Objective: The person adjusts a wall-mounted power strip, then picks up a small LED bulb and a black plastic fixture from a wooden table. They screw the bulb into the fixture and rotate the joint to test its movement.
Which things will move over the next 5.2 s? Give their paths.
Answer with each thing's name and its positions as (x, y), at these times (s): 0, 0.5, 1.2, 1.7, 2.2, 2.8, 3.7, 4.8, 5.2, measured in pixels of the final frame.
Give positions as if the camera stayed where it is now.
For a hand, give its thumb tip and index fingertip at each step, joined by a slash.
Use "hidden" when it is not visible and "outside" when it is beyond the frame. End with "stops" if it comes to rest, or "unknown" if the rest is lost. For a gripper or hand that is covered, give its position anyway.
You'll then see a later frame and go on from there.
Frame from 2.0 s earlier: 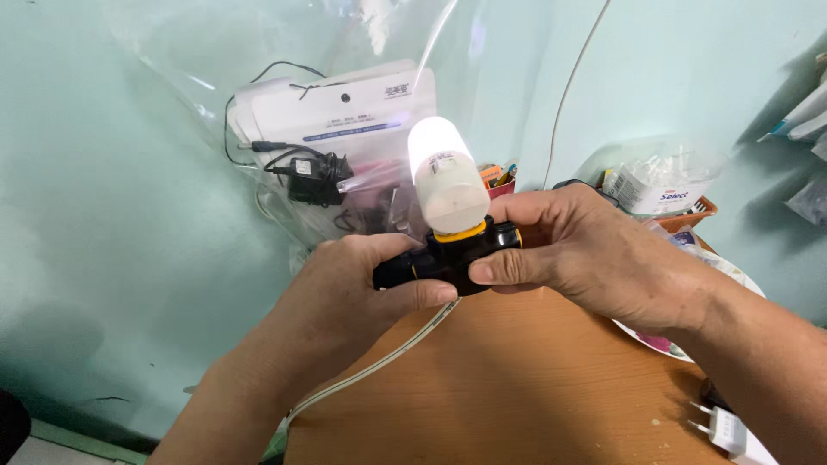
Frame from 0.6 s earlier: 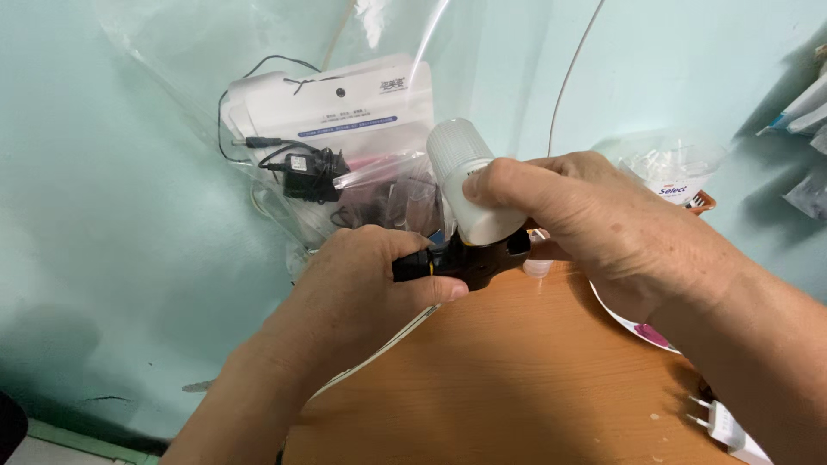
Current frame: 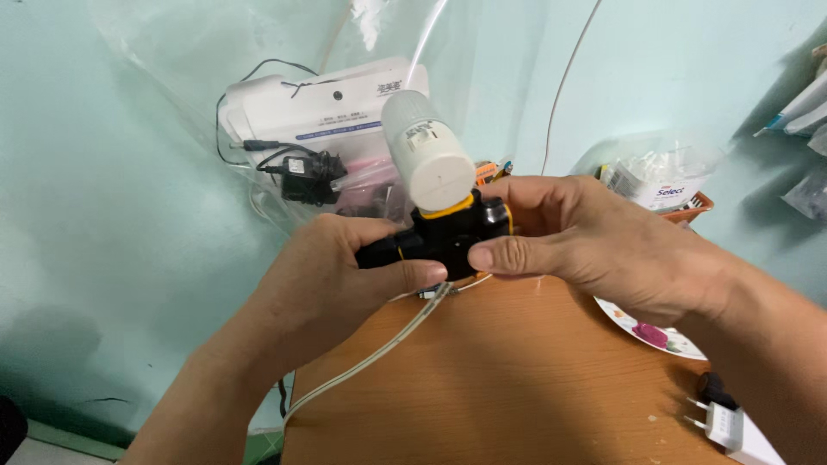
white LED night-light bulb: (428, 151) (429, 153) (442, 160) (444, 167) (434, 163) (466, 172) (480, 173) (436, 143) (440, 140)
black and yellow multi-socket fixture: (447, 239) (453, 239) (459, 244) (463, 248) (456, 245) (470, 253) (475, 254) (460, 230) (464, 225)
left hand: (451, 274)/(445, 277) (444, 236)/(389, 140) (438, 215)/(441, 136) (432, 225)/(448, 150) (442, 284)/(432, 242) (453, 286)/(421, 307) (457, 280)/(413, 301) (425, 242)/(373, 121) (454, 231)/(432, 125)
right hand: (477, 255)/(443, 229) (470, 253)/(448, 245) (475, 254)/(449, 243) (480, 258)/(453, 247) (482, 255)/(458, 238) (493, 154)/(485, 208) (496, 173)/(478, 196) (486, 243)/(459, 223) (485, 239)/(460, 224)

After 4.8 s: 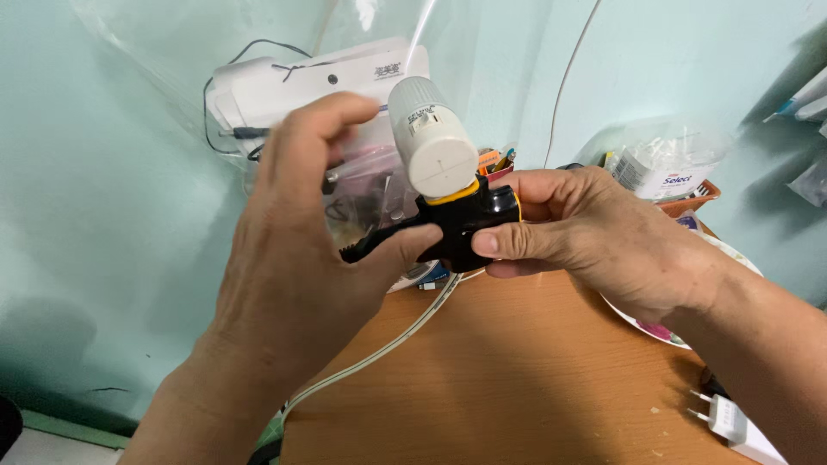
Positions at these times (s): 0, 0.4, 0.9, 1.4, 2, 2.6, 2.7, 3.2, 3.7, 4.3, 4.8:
left hand: (423, 240)/(367, 117) (452, 229)/(428, 119) (452, 167)/(424, 110) (417, 139)/(416, 130) (418, 125)/(418, 99) (415, 138)/(410, 124) (418, 131)/(412, 127) (413, 140)/(418, 116) (417, 145)/(428, 129) (421, 147)/(429, 134) (384, 184)/(368, 171)
right hand: (486, 240)/(458, 220) (485, 236)/(459, 220) (483, 236)/(459, 224) (481, 242)/(466, 231) (478, 232)/(462, 219) (478, 238)/(458, 226) (480, 238)/(465, 223) (481, 239)/(461, 228) (478, 246)/(455, 232) (476, 248)/(461, 236) (479, 245)/(452, 227)

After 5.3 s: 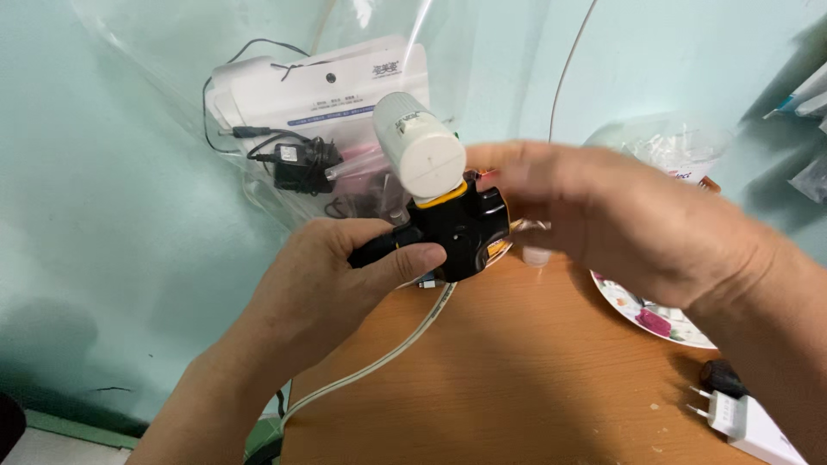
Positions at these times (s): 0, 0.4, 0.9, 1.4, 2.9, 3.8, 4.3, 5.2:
white LED night-light bulb: (419, 145) (456, 147) (490, 139) (438, 133) (425, 148) (414, 147) (453, 150) (436, 133)
black and yellow multi-socket fixture: (451, 232) (467, 238) (486, 236) (458, 231) (456, 235) (449, 237) (464, 239) (456, 228)
left hand: (438, 255)/(420, 277) (475, 256)/(424, 291) (480, 260)/(434, 285) (445, 254)/(410, 293) (440, 159)/(423, 125) (445, 265)/(426, 269) (473, 258)/(422, 282) (461, 244)/(428, 273)
right hand: (509, 167)/(448, 178) (482, 125)/(473, 190) (481, 161)/(460, 208) (491, 237)/(457, 222) (482, 240)/(453, 224) (484, 241)/(457, 225) (484, 123)/(473, 181) (515, 143)/(467, 184)

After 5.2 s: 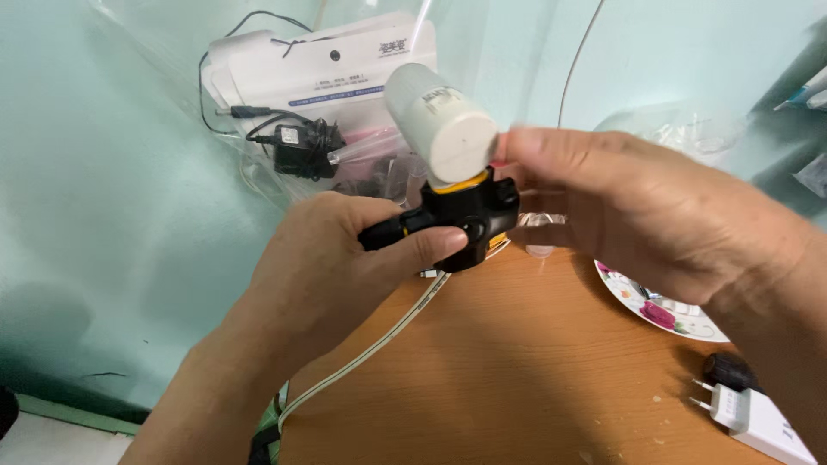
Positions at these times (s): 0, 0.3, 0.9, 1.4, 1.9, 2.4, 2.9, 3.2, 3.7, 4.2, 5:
white LED night-light bulb: (441, 123) (438, 108) (442, 104) (426, 120) (429, 136) (435, 137) (422, 123) (412, 134) (445, 131) (443, 115) (425, 84)
black and yellow multi-socket fixture: (459, 222) (466, 210) (470, 204) (454, 215) (457, 224) (459, 228) (454, 223) (444, 226) (461, 227) (460, 219) (466, 198)
left hand: (464, 238)/(428, 267) (460, 233)/(427, 271) (407, 124)/(370, 76) (434, 131)/(416, 81) (432, 138)/(417, 102) (439, 137)/(427, 99) (428, 184)/(341, 97) (441, 265)/(415, 292) (465, 257)/(416, 288) (463, 246)/(434, 272) (452, 165)/(349, 40)
right hand: (523, 135)/(471, 177) (495, 226)/(457, 208) (496, 216)/(468, 197) (478, 225)/(451, 210) (480, 236)/(456, 222) (480, 240)/(459, 230) (484, 232)/(452, 217) (474, 229)/(441, 216) (463, 108)/(453, 168) (501, 79)/(450, 129) (487, 208)/(459, 192)

